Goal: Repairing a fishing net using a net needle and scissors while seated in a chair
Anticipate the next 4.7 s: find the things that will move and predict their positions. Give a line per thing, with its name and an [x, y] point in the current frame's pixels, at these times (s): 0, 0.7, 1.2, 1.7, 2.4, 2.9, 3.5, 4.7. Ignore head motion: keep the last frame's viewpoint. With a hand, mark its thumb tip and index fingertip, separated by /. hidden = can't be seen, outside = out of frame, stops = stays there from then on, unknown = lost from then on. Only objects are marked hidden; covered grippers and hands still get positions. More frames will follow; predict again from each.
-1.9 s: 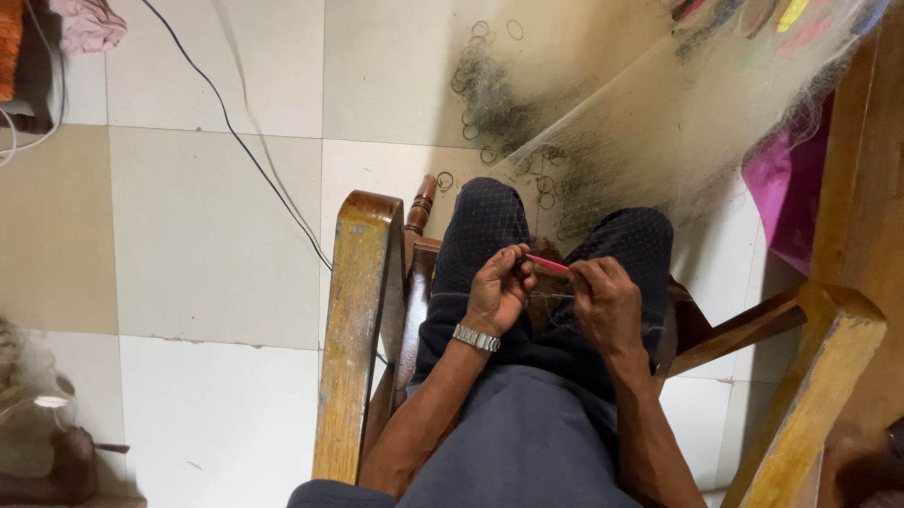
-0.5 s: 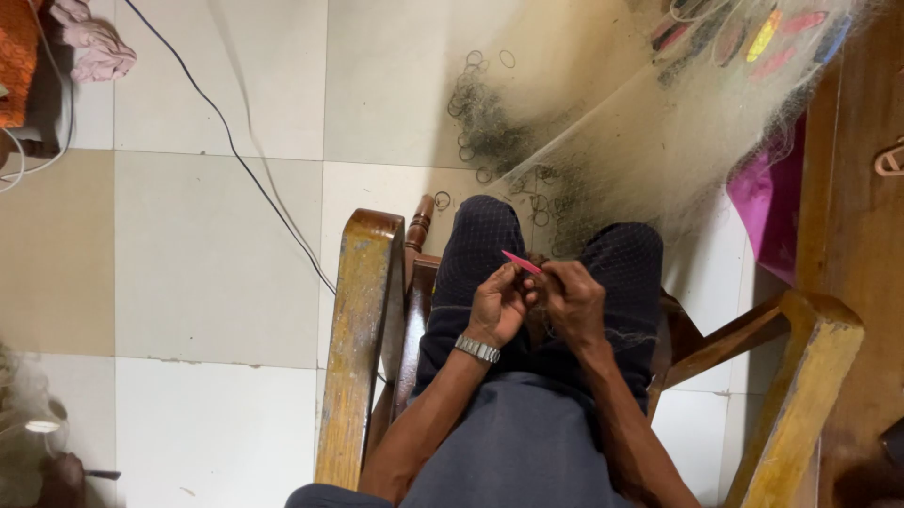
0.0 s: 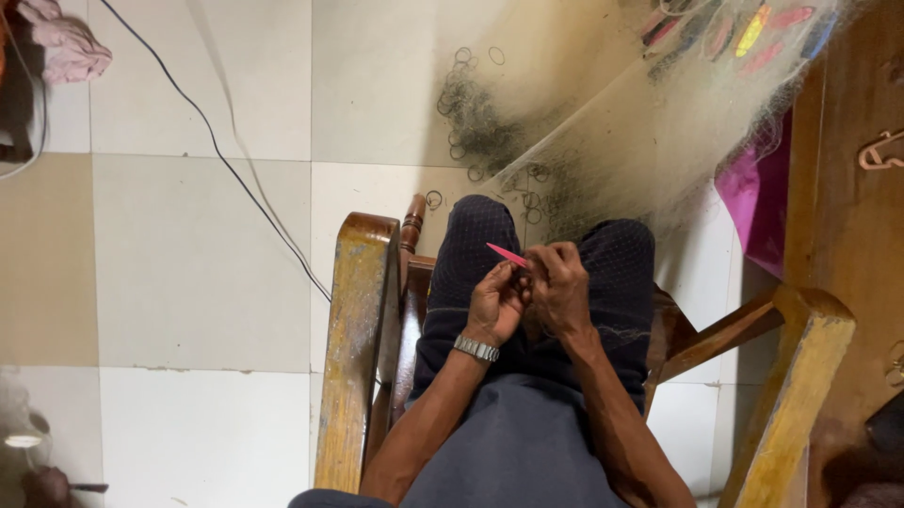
pink net needle: [514, 258] [519, 261] [495, 250] [415, 344] [371, 414] [328, 446] [301, 469] [548, 297]
translucent fishing net: [641, 124] [639, 123] [637, 128] [647, 141] [647, 143] [643, 140] stops
left hand: [510, 264]/[514, 263] [513, 267]/[517, 266] [516, 264]/[520, 260] [507, 269]/[509, 270] [507, 281]/[504, 276] [512, 286]/[507, 278] [513, 286]/[508, 279] [504, 273]/[504, 284]
right hand: [530, 258]/[529, 249] [530, 268]/[531, 266] [500, 258]/[506, 250] [428, 338]/[425, 341] [394, 402]/[383, 393] [351, 431]/[345, 424] [332, 445]/[325, 450] [565, 309]/[558, 297]

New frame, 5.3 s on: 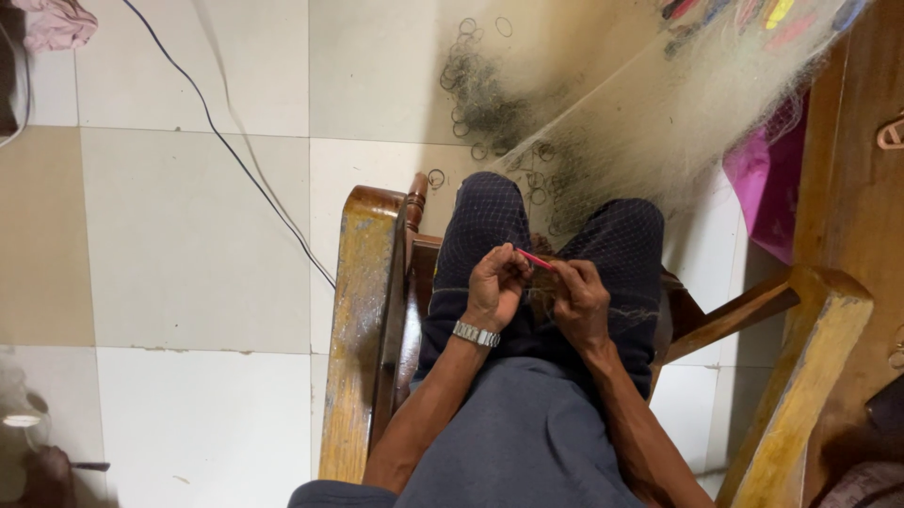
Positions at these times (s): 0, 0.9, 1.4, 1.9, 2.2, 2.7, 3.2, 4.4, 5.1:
pink net needle: [540, 262] [500, 231] [427, 326] [325, 459] [307, 465] [304, 421] [262, 369] [535, 259] [486, 247]
translucent fishing net: [650, 109] [648, 103] [643, 104] [638, 104] [631, 103] [632, 101] [631, 104] [638, 102] [640, 102]
left hand: [509, 244]/[510, 257] [514, 246]/[509, 260] [507, 243]/[513, 257] [500, 246]/[509, 258] [497, 248]/[503, 262] [515, 271]/[504, 266] [505, 256]/[505, 266] [504, 242]/[513, 261] [502, 245]/[507, 256]
right hand: [556, 273]/[551, 264] [505, 235]/[507, 235] [438, 318]/[438, 319] [350, 450]/[345, 443] [329, 454]/[328, 447] [327, 415]/[321, 410] [294, 365]/[282, 363] [550, 262]/[549, 257] [492, 250]/[498, 244]

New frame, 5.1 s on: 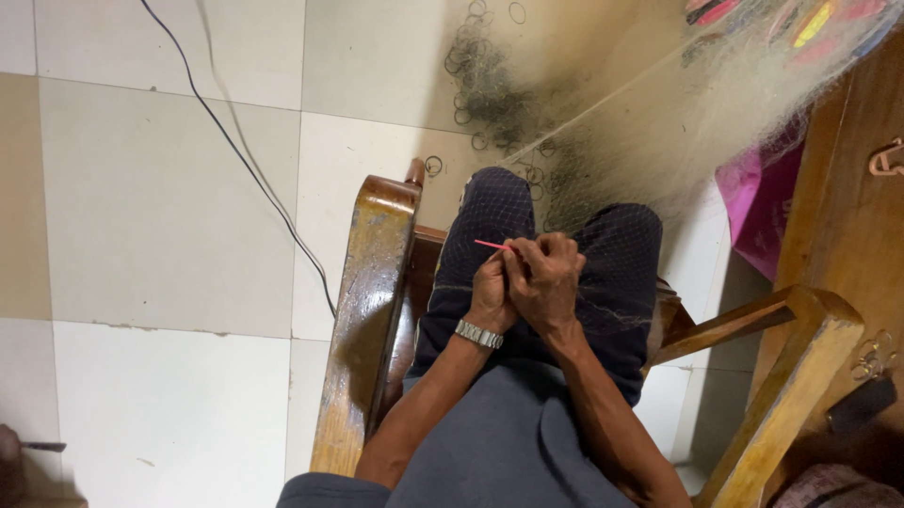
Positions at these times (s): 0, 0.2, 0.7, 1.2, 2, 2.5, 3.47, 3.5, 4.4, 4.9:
pink net needle: [500, 247] [495, 250] [413, 398] [408, 449] outside outside [427, 457] [423, 453] [609, 223] [600, 223]
translucent fishing net: [667, 109] [666, 111] [666, 111] [669, 116] [665, 113] [670, 114] [683, 118] [683, 118] [677, 109] [674, 109]
left hand: [510, 244]/[515, 255] [515, 251]/[515, 266] [508, 252]/[517, 267] [503, 254]/[517, 269] [510, 252]/[515, 267] [509, 250]/[514, 261] [543, 269]/[539, 247] [544, 270]/[539, 244] [538, 256]/[544, 247] [538, 256]/[545, 252]
right hand: [506, 251]/[513, 245] [501, 255]/[504, 256] [437, 379]/[428, 385] [424, 426]/[422, 429] outside outside [446, 464]/[432, 470] [442, 461]/[425, 465] [613, 226]/[590, 225] [601, 231]/[581, 231]

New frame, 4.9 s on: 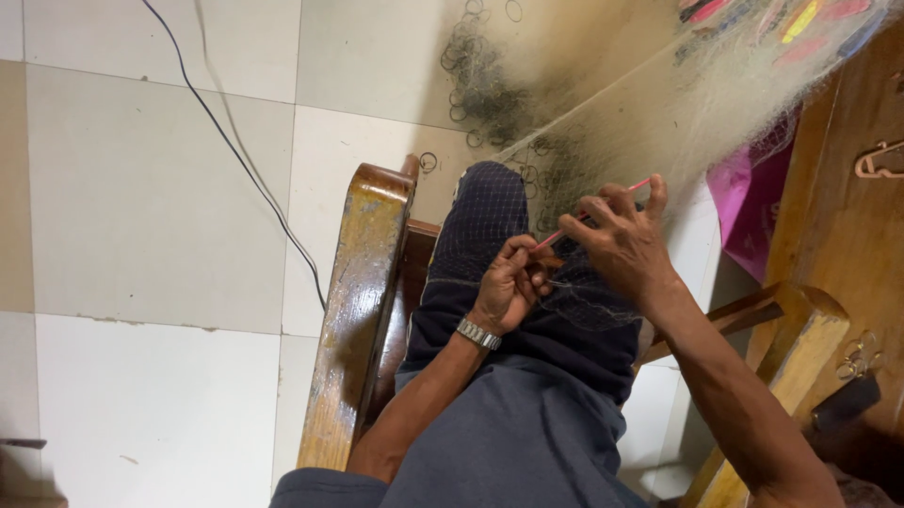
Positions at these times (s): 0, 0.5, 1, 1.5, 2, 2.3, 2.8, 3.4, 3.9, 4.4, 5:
pink net needle: [586, 216] [582, 221] [514, 261] [485, 305] [685, 387] [794, 423] [811, 420] [824, 386] [656, 366] [633, 372] [626, 370]
translucent fishing net: [660, 104] [660, 106] [659, 105] [660, 107] [659, 110] [663, 116] [672, 121] [668, 122] [679, 126] [693, 133] [695, 133]
left hand: [525, 249]/[533, 245] [526, 250]/[534, 247] [527, 249]/[532, 241] [524, 257]/[531, 247] [524, 264]/[530, 249] [518, 248]/[536, 248] [533, 246]/[530, 252] [518, 252]/[515, 260] [531, 251]/[525, 259] [538, 243]/[537, 252] [533, 237]/[528, 239]
right hand: [587, 224]/[567, 223] [577, 231]/[561, 228] [536, 255]/[524, 241] [495, 292]/[493, 286] [665, 390]/[654, 374] [777, 436]/[778, 411] [786, 430]/[786, 409] [853, 392]/[858, 377] [648, 379]/[643, 374] [632, 385]/[620, 383] [625, 384]/[613, 385]

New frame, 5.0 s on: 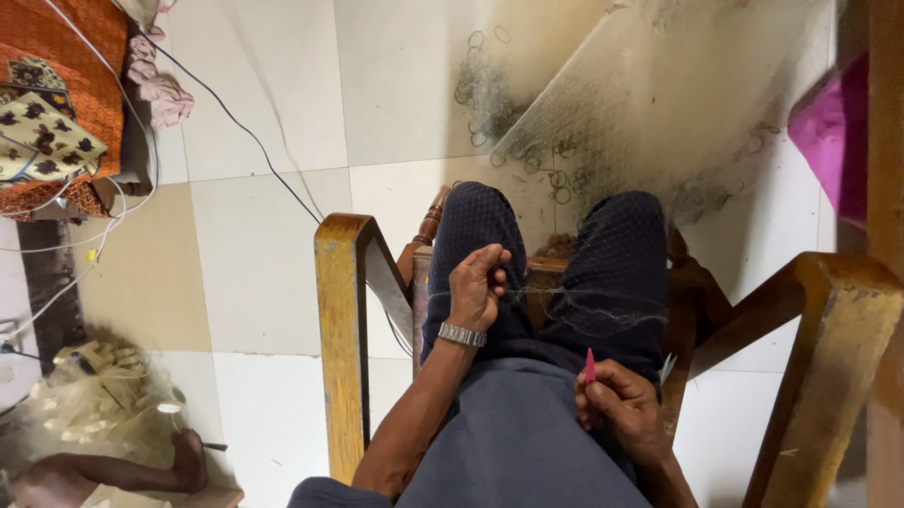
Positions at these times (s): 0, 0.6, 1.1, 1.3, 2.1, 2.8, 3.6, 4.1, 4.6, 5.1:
pink net needle: [590, 370] [627, 341] [640, 339] [644, 334] [566, 317] [598, 327] [611, 379] [598, 359] [588, 297] [558, 226]
translucent fishing net: [643, 107] [635, 106] [613, 123] [609, 128] [642, 146] [619, 144] [623, 128] [616, 128] [601, 133] [595, 123]
left hand: [498, 247]/[498, 248] [520, 267]/[513, 250] [520, 320]/[521, 300] [516, 333]/[520, 312] [516, 334]/[516, 325] [504, 312]/[503, 298] [506, 242]/[511, 239] [493, 251]/[499, 244] [509, 272]/[501, 258] [513, 267]/[503, 249]
right hand: [587, 384]/[579, 386] [615, 361]/[611, 357] [630, 348]/[626, 343] [633, 345]/[629, 339] [568, 333]/[557, 331] [595, 341]/[585, 335] [607, 390]/[594, 382] [595, 375]/[584, 370] [592, 306]/[587, 298] [564, 231]/[551, 230]

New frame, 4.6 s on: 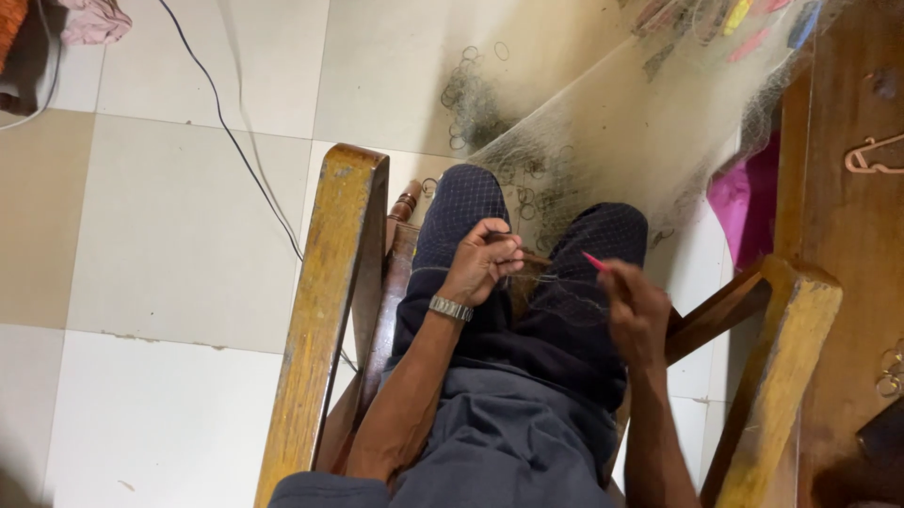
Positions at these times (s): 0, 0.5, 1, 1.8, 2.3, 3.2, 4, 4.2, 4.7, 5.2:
pink net needle: [602, 267] [573, 202] [546, 216] [510, 302] [545, 350] [501, 440] [342, 452] [325, 422] [281, 322] [336, 387]
translucent fishing net: [633, 119] [627, 110] [623, 108] [630, 118] [634, 124] [631, 131] [617, 121] [617, 120] [611, 117] [607, 119]
left hand: [513, 244]/[505, 229] [518, 240]/[509, 221] [510, 240]/[505, 224] [513, 241]/[507, 227] [514, 243]/[504, 236] [507, 252]/[500, 244] [495, 257]/[489, 253] [497, 259]/[491, 252] [509, 263]/[492, 250] [513, 267]/[501, 254]
right hand: [604, 276]/[601, 268] [578, 207]/[566, 205] [557, 208]/[549, 213] [511, 286]/[508, 285] [557, 352]/[548, 344] [512, 429]/[499, 423] [371, 429]/[349, 431] [343, 421]/[329, 414] [294, 334]/[282, 327] [346, 393]/[335, 381]

